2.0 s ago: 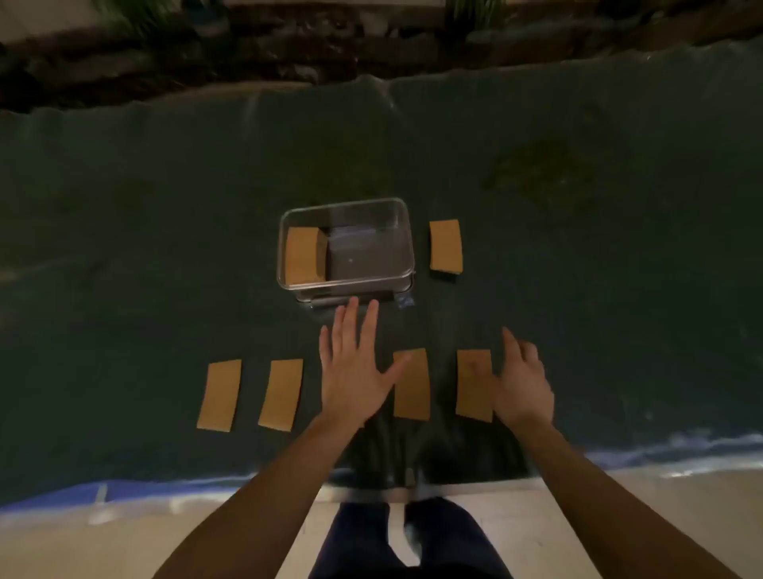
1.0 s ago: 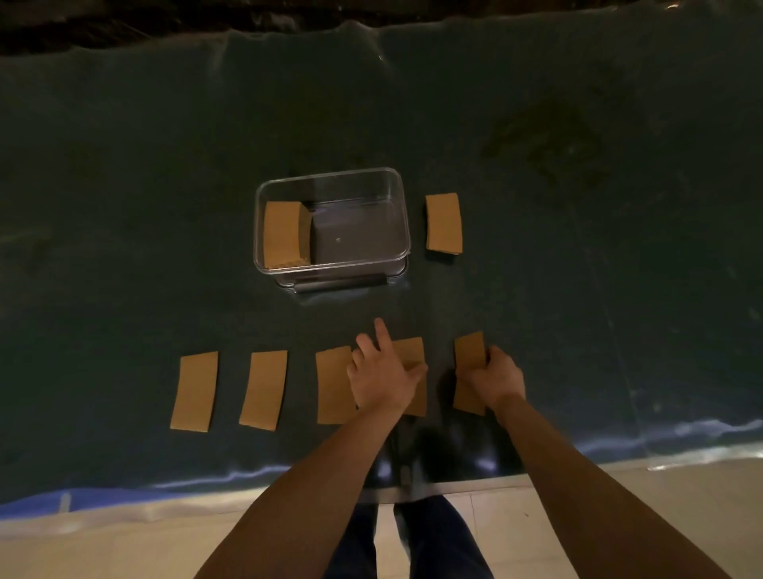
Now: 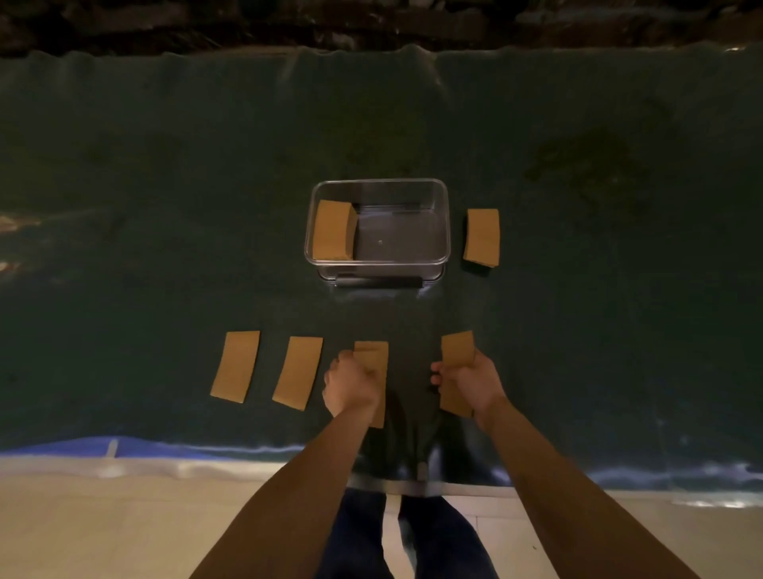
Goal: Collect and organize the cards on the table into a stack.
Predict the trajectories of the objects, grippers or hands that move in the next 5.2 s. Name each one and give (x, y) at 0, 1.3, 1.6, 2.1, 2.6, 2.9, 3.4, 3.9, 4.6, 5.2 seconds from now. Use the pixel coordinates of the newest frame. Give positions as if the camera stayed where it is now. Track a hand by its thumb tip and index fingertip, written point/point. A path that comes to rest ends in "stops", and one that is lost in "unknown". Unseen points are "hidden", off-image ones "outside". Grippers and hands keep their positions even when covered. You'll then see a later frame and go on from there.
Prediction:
brown cardboard card: (457, 372) (423, 373) (413, 377) (360, 370) (374, 366) (370, 398) (361, 365) (355, 343) (354, 343) (360, 348)
brown cardboard card: (373, 382) (238, 371) (238, 370) hidden hidden hidden hidden hidden hidden hidden
left hand: (370, 373)/(355, 360) (246, 360)/(215, 355) (243, 361)/(221, 350) (360, 359)/(359, 343) (375, 349)/(341, 295) (377, 317)/(380, 306) (395, 329)/(396, 307) (375, 322)/(375, 287) (372, 350)/(379, 293) (372, 371)/(376, 332)
right hand: (439, 375)/(443, 360) (402, 370)/(409, 355) (391, 375)/(399, 360) (350, 340)/(345, 343) (357, 332)/(350, 338) (339, 363)/(365, 305) (333, 375)/(342, 336) (330, 384)/(354, 303) (325, 383)/(359, 301) (344, 382)/(351, 305)

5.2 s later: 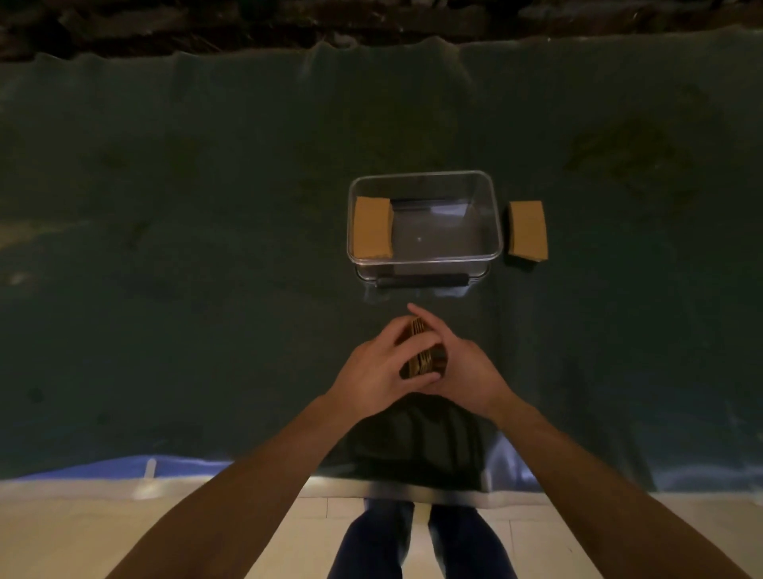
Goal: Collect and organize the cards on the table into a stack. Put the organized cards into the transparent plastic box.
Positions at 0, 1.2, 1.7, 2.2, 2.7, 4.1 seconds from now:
brown cardboard card: (422, 351) (419, 362) (420, 358) (431, 307) (471, 292) (562, 214)
left hand: (436, 376)/(438, 334) (433, 387)/(433, 340) (435, 383)/(434, 329) (460, 298)/(425, 259) (486, 233)/(486, 243) (548, 205)/(543, 198)
right hand: (404, 389)/(408, 306) (402, 391)/(405, 325) (404, 395)/(408, 330) (421, 325)/(414, 322) (450, 276)/(453, 259) (583, 207)/(578, 203)

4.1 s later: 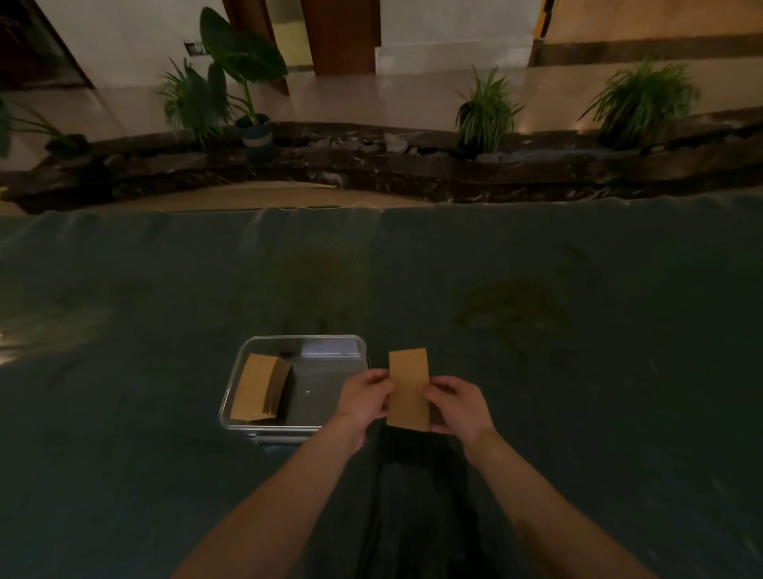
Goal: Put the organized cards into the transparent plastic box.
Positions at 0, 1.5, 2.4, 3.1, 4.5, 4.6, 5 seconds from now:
stack of brown cardboard cards: hidden (411, 394) (394, 399) (194, 551) (214, 547) stops
left hand: (394, 380)/(395, 371) (402, 379)/(392, 379) (382, 402)/(381, 392) outside/(188, 523) (147, 546)/(167, 513) (156, 548)/(175, 514) (171, 548)/(186, 511)
right hand: (422, 386)/(423, 379) (412, 386)/(423, 383) (390, 411)/(404, 382) outside/(184, 533) outside/(222, 532) stops

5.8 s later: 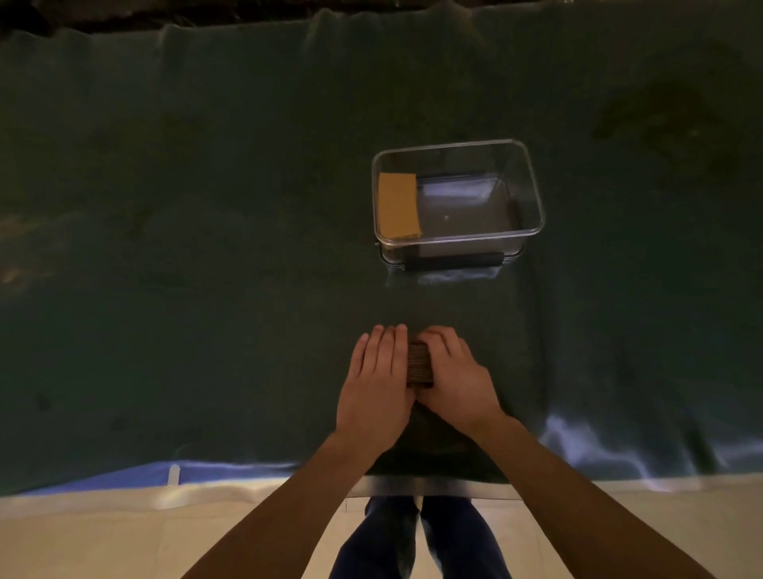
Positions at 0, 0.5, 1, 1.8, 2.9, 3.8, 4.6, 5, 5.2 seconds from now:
stack of brown cardboard cards: (417, 363) (426, 364) (425, 364) (415, 361) (388, 365) (383, 354) (380, 359) (392, 363) (394, 370)
left hand: (411, 381)/(398, 328) (407, 387)/(397, 328) (408, 386)/(396, 326) (409, 378)/(395, 325) (391, 385)/(361, 342) (391, 386)/(382, 333) (398, 391)/(381, 342) (388, 387)/(377, 337) (380, 387)/(382, 347)
right hand: (413, 383)/(420, 333) (472, 381)/(531, 329) (441, 391)/(459, 335) (408, 382)/(412, 317) (396, 388)/(392, 341) (375, 381)/(387, 341) (393, 386)/(398, 341) (416, 384)/(400, 337) (413, 390)/(405, 346)

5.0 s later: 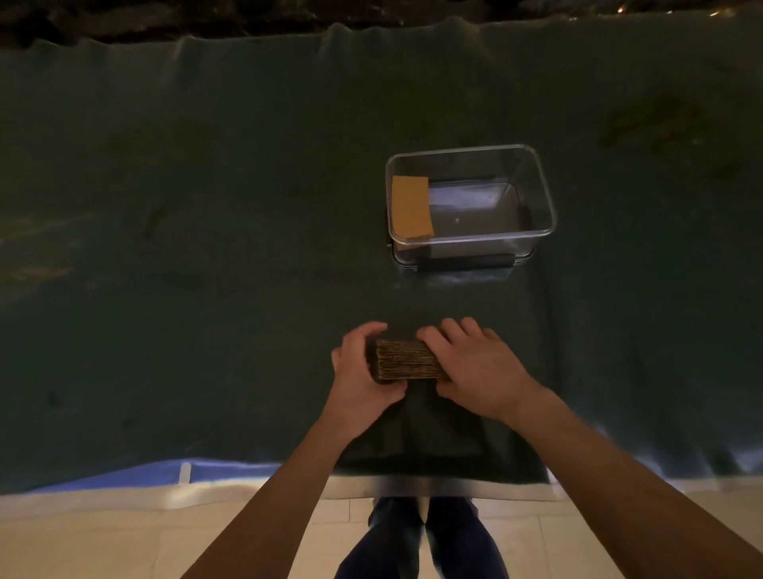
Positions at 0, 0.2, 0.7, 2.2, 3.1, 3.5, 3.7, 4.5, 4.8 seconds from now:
stack of brown cardboard cards: (408, 361) (409, 369) (413, 365) (418, 361) (426, 338) (456, 283) (470, 233) (550, 169) (532, 170)
left hand: (404, 385)/(393, 335) (395, 386)/(397, 346) (397, 384)/(393, 343) (395, 384)/(398, 344) (398, 358)/(406, 319) (443, 262)/(426, 225) (468, 219)/(460, 226) (576, 136)/(534, 155) (542, 141)/(518, 154)
right hand: (431, 382)/(416, 335) (428, 389)/(420, 345) (429, 386)/(428, 347) (437, 386)/(433, 343) (434, 373)/(434, 326) (444, 328)/(454, 279) (445, 256)/(453, 240) (565, 129)/(543, 153) (559, 127)/(548, 147)

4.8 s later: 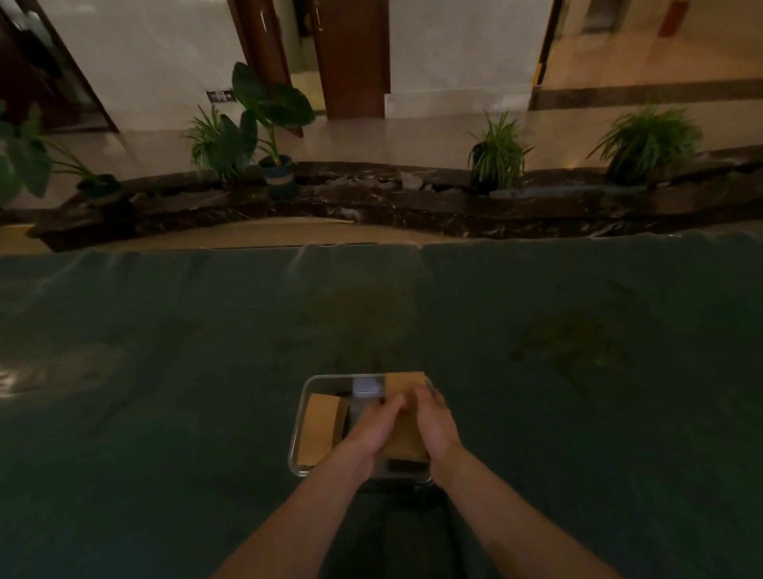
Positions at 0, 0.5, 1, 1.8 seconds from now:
stack of brown cardboard cards: (405, 417) (405, 433) (415, 435) (417, 435)
left hand: (405, 399)/(396, 399) (407, 422)/(392, 416) (417, 425)/(409, 420) (417, 422)/(411, 427)
right hand: (424, 383)/(430, 387) (433, 415)/(432, 415) (431, 416)/(429, 417) (432, 409)/(433, 412)

